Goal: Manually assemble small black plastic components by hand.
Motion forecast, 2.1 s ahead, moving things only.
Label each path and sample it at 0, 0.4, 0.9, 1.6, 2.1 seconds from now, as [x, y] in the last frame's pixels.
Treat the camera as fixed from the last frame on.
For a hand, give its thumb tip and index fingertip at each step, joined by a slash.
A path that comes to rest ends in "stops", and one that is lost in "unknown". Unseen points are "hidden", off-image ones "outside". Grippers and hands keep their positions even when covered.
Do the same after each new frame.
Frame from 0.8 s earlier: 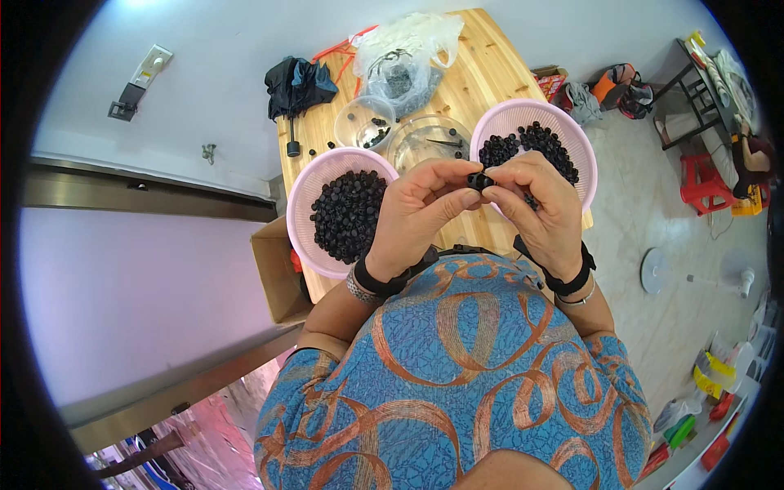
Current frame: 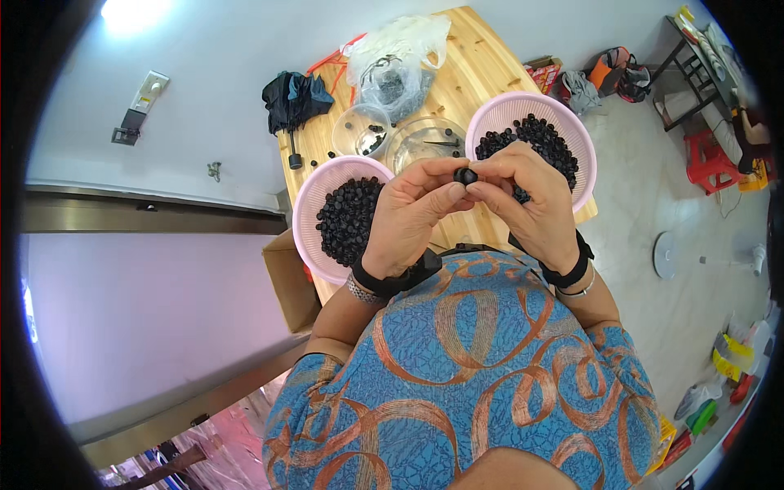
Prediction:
small black plastic cap: [462, 175] [467, 173] [477, 169] stops
small black plastic insert: [470, 176] [482, 169] [513, 145] [515, 151] [515, 155]
left hand: [455, 185]/[463, 161] [458, 183]/[467, 161] [469, 179]/[478, 158] [470, 183]/[475, 161] [469, 183]/[470, 159]
right hand: [482, 187]/[483, 167] [491, 179]/[488, 164] [530, 150]/[510, 151] [533, 150]/[512, 131] [528, 155]/[510, 144]

